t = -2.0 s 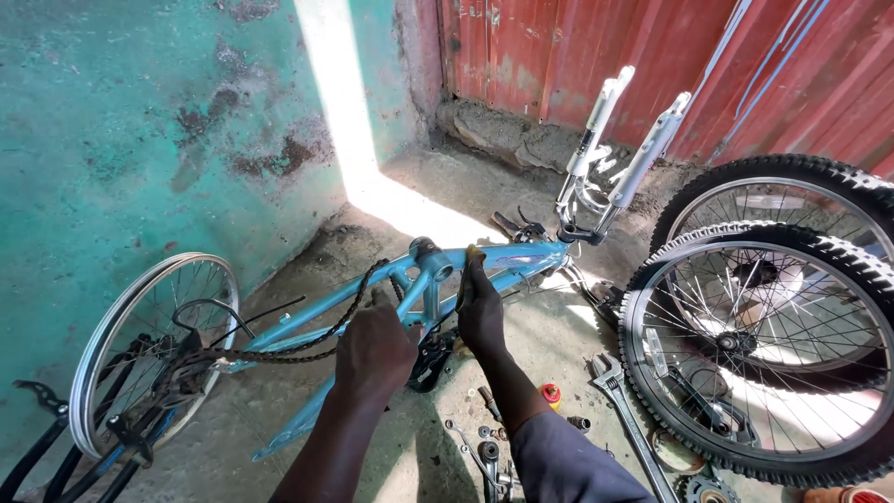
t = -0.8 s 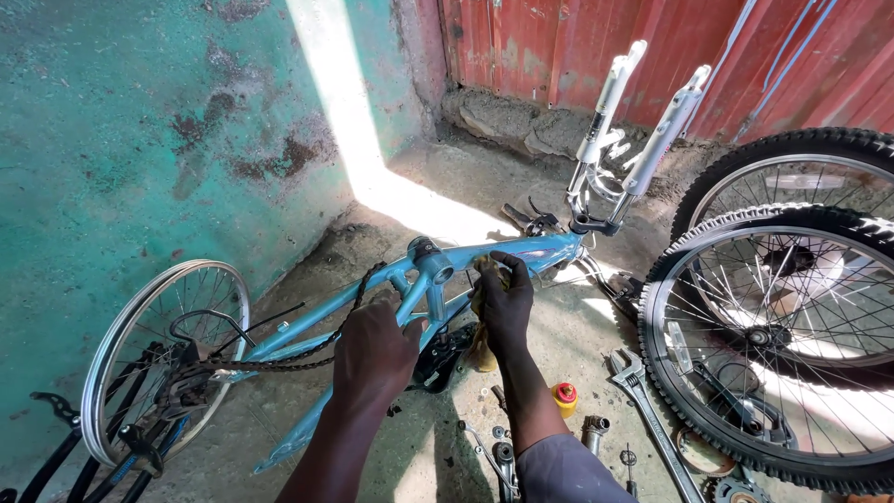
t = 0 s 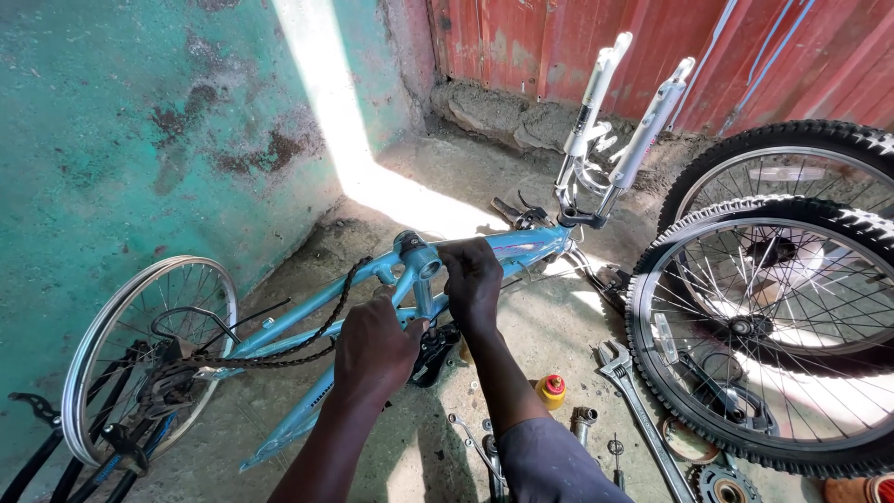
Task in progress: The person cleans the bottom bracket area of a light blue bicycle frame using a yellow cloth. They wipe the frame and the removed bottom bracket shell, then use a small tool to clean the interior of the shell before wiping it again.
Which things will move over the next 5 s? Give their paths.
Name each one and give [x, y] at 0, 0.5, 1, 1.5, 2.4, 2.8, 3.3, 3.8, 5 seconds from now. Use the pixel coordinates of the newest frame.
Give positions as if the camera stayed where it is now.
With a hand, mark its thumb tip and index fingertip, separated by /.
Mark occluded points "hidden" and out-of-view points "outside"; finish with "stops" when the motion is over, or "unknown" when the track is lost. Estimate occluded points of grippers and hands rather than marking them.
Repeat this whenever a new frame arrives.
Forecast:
yellow cloth: [465, 349] [473, 272] [462, 260] [475, 329] [458, 340] [457, 267] [436, 304] [437, 284] [430, 369]
right hand: [446, 253]/[442, 252] [480, 255]/[474, 256] [461, 254]/[458, 251] [445, 252]/[444, 250] [444, 267]/[433, 269] [462, 263]/[463, 261] [439, 278]/[435, 275] [445, 266]/[441, 261] [391, 279]/[410, 295]

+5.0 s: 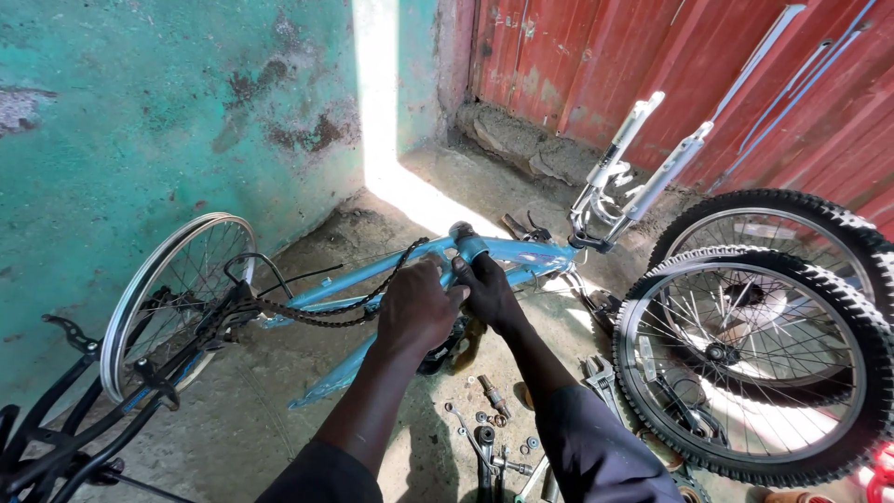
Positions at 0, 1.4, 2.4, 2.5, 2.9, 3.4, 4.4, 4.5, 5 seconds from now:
yellow cloth: [469, 340] [515, 327] [511, 301] [493, 301] [480, 262] [478, 298] [466, 319] [470, 327] [501, 348]
left hand: [460, 286]/[435, 263] [502, 287]/[486, 292] [482, 282]/[460, 283] [464, 289]/[436, 292] [440, 315]/[416, 281] [454, 320]/[428, 308] [433, 316]/[419, 289] [431, 317]/[420, 289] [464, 291]/[463, 272]
right hand: [451, 255]/[456, 274] [568, 276]/[552, 285] [503, 309]/[496, 303] [492, 295]/[487, 290] [470, 283]/[477, 276] [461, 287]/[469, 278] [482, 261]/[495, 282] [493, 269]/[498, 301] [539, 300]/[516, 336]

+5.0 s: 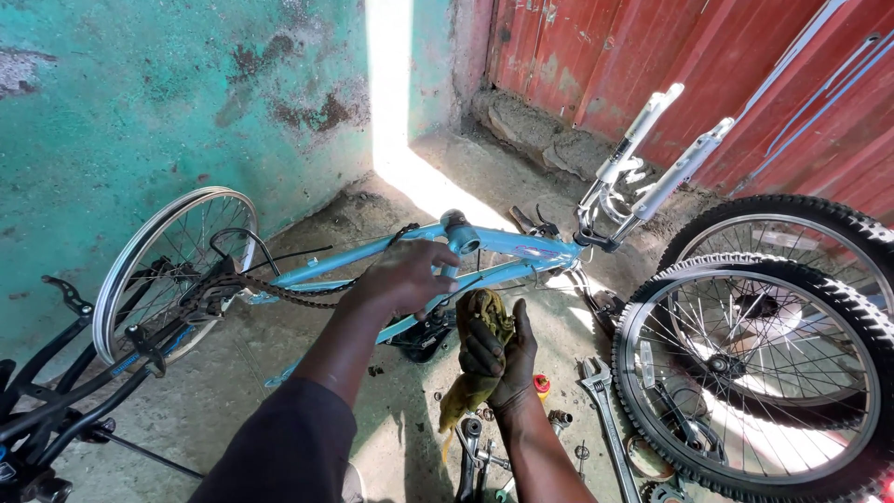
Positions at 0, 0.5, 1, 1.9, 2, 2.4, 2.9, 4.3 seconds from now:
yellow cloth: [482, 342] [471, 320] [463, 283] [472, 316] [474, 327] [461, 331] [481, 337] [479, 316]
left hand: [450, 282]/[452, 263] [462, 290]/[462, 271] [439, 263]/[445, 256] [463, 301]/[453, 275] [485, 293]/[483, 267] [465, 288]/[459, 288] [457, 281]/[445, 256] [401, 236]/[399, 252]
right hand: [525, 295]/[498, 331] [512, 295]/[491, 296] [502, 285]/[493, 292] [515, 281]/[497, 297] [500, 282]/[483, 300] [486, 310]/[494, 317] [510, 313]/[499, 306] [453, 293]/[464, 264]

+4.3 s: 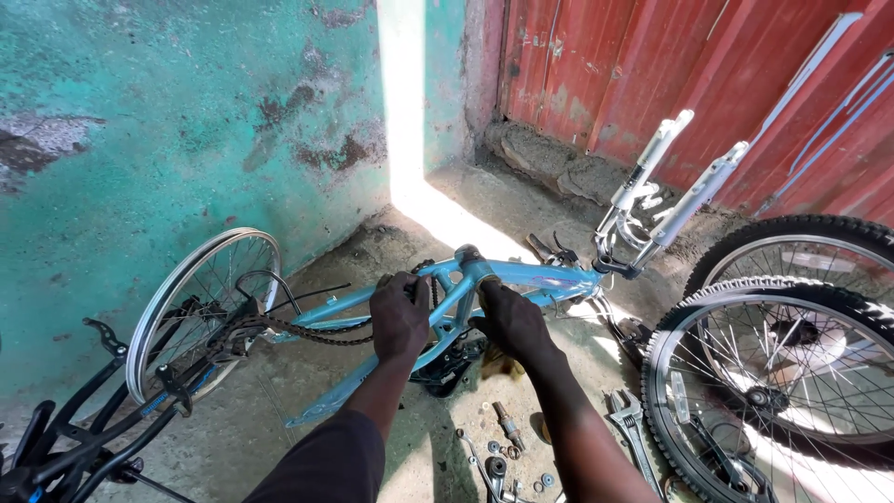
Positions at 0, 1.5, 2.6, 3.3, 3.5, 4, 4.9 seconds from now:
yellow cloth: [500, 349] [484, 315] [493, 288] [466, 338] [475, 335] [521, 358] [514, 354]
right hand: [473, 327]/[483, 297] [487, 270]/[495, 295] [495, 302]/[499, 293] [465, 298]/[470, 300] [484, 289]/[475, 296] [545, 319]/[520, 315] [509, 364]/[510, 359]

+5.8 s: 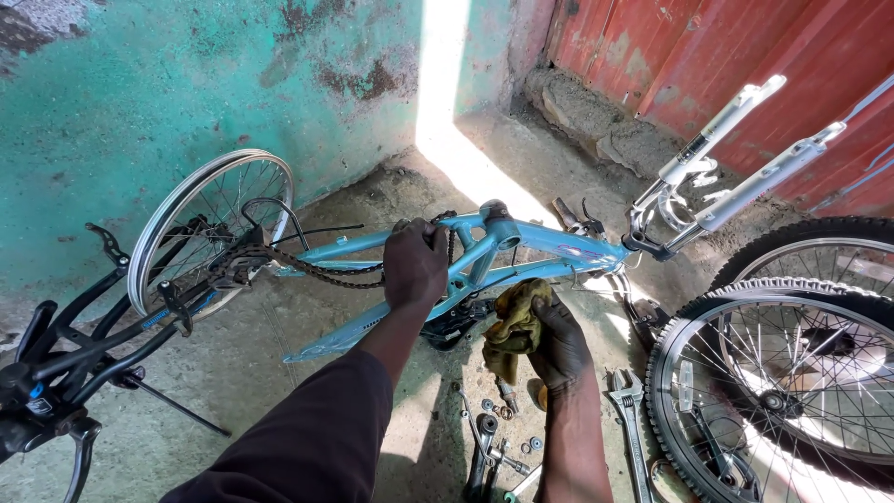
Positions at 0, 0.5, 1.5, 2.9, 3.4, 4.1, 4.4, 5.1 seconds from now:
yellow cloth: [514, 324] [489, 339] [511, 276] [502, 298] [494, 298] [527, 329] [520, 245] [467, 313]
right hand: [533, 301]/[526, 292] [507, 302]/[489, 312] [482, 298]/[504, 260] [490, 257]/[493, 247] [497, 239]/[487, 257] [509, 280]/[513, 255] [527, 254]/[529, 256] [484, 269]/[499, 262]

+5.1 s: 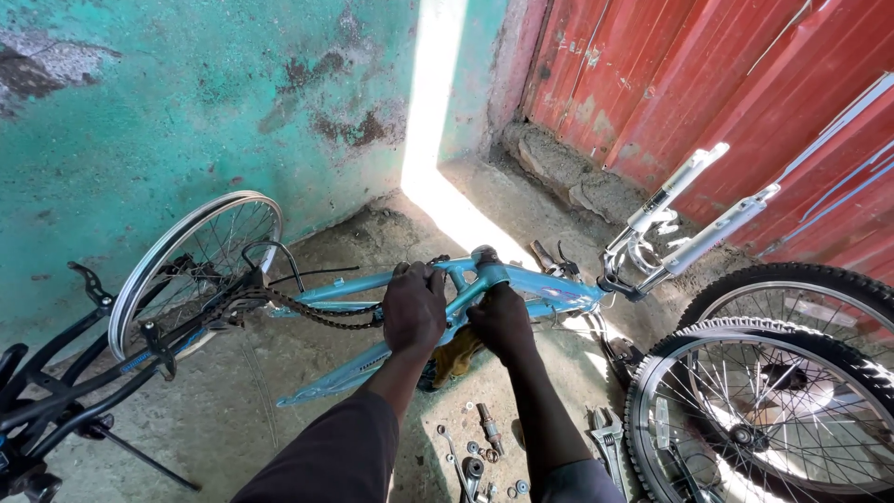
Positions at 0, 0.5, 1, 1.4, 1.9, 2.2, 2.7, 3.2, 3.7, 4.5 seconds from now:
yellow cloth: [455, 355] [500, 326] [497, 319] [489, 342] [487, 358] [519, 380] [503, 289] [458, 347] [504, 306] [501, 314]
right hand: [472, 312]/[486, 305] [451, 290]/[454, 277] [447, 281]/[449, 274] [481, 295]/[478, 289] [478, 318]/[495, 305] [497, 306]/[504, 292] [496, 299]/[504, 301] [474, 305]/[479, 303] [555, 291]/[528, 271] [506, 284]/[493, 268]

